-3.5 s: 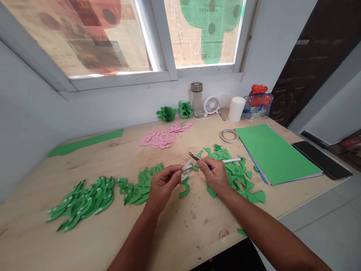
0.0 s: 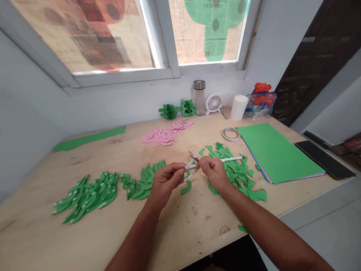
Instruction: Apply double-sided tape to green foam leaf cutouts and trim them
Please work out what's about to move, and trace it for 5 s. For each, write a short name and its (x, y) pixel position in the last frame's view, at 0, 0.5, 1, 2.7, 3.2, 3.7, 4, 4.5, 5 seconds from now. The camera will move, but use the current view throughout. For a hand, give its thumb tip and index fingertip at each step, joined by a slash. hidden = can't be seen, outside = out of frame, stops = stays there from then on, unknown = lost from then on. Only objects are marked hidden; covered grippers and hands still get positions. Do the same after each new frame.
thin double-sided tape roll: (190, 172) (189, 172) (190, 172) hidden (197, 155) stops
blue-handled thread snips: (196, 160) (196, 159) (196, 158) (208, 162) (205, 160) (206, 161) (200, 164) (193, 170) (192, 172)
right hand: (200, 161)/(197, 171) (199, 161)/(197, 172) (199, 161)/(197, 170) (204, 165)/(204, 166) (202, 165)/(205, 168) (202, 166)/(206, 168) (196, 172)/(201, 170) (190, 178)/(196, 174) (188, 180)/(196, 176)

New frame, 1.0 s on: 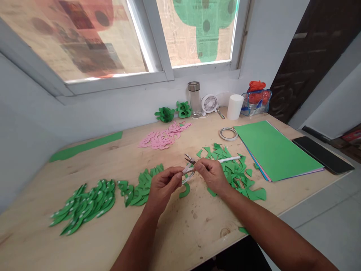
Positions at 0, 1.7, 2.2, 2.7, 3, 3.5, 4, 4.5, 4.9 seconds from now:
thin double-sided tape roll: (187, 175) hidden (195, 157) stops
blue-handled thread snips: (192, 161) (204, 164) (201, 163) (201, 164) (196, 167) (190, 173) (188, 175) (188, 175) (190, 172)
right hand: (195, 164)/(194, 173) (200, 168)/(200, 168) (198, 168)/(202, 170) (198, 168)/(202, 171) (192, 175)/(198, 173) (186, 182)/(193, 177) (185, 184)/(193, 179) (184, 184)/(192, 178) (186, 179)/(195, 178)

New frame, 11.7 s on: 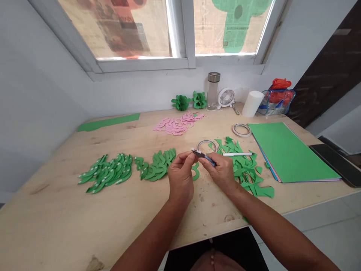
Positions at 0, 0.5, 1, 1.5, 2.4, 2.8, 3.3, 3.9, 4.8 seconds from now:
blue-handled thread snips: (204, 157) (205, 154) (206, 154) (205, 157) (201, 160) (208, 153) (211, 155) (216, 161) (216, 161)
left hand: (194, 155)/(194, 155) (191, 154)/(190, 155) (189, 153)/(182, 147) (192, 155)/(181, 144) (185, 152)/(173, 145) (180, 152)/(167, 144) (188, 156)/(179, 146) (195, 158)/(187, 147) (192, 155)/(183, 145)
right hand: (201, 159)/(209, 168) (201, 158)/(207, 162) (200, 160)/(207, 160) (197, 163)/(205, 162) (198, 163)/(206, 162) (207, 153)/(214, 154) (213, 154)/(221, 155) (206, 161)/(203, 160) (198, 172)/(199, 169)

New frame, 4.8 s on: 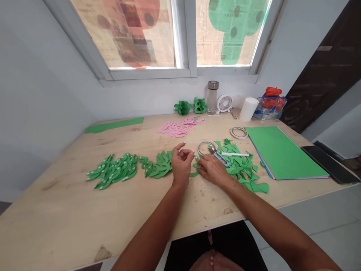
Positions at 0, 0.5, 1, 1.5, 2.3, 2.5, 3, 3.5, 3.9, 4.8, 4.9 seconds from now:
wavy green leaf cutout: (196, 166) (196, 166) (196, 166) (196, 166) (196, 166) (196, 166) (197, 166) (201, 157) stops
left hand: (194, 153)/(185, 144) (190, 151)/(181, 143) (188, 151)/(179, 142) (192, 153)/(185, 143) (197, 157)/(191, 146) (193, 153)/(186, 143) (197, 152)/(188, 143) (196, 152)/(187, 141) (199, 153)/(191, 143) (200, 154)/(193, 146) (201, 154)/(194, 150)
right hand: (199, 170)/(199, 167) (198, 177)/(196, 176) (198, 177)/(196, 177) (197, 176)/(196, 177) (197, 176)/(195, 175) (201, 165)/(200, 165) (196, 165)/(197, 171) (201, 158)/(200, 163) (203, 156)/(202, 161) (209, 153)/(207, 152) (209, 154)/(206, 153)

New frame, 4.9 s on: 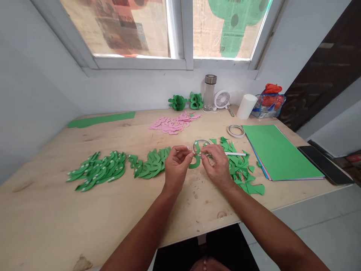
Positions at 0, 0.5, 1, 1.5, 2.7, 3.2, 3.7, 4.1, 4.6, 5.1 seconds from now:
left hand: (195, 154)/(188, 150) (198, 156)/(193, 154) (200, 157)/(194, 155) (199, 157)/(195, 155) (194, 156)/(189, 150) (195, 157)/(191, 150) (194, 157)/(190, 149) stops
right hand: (204, 155)/(201, 154) (202, 156)/(198, 154) (203, 157)/(200, 157) (204, 156)/(201, 157) (199, 158)/(196, 159) stops

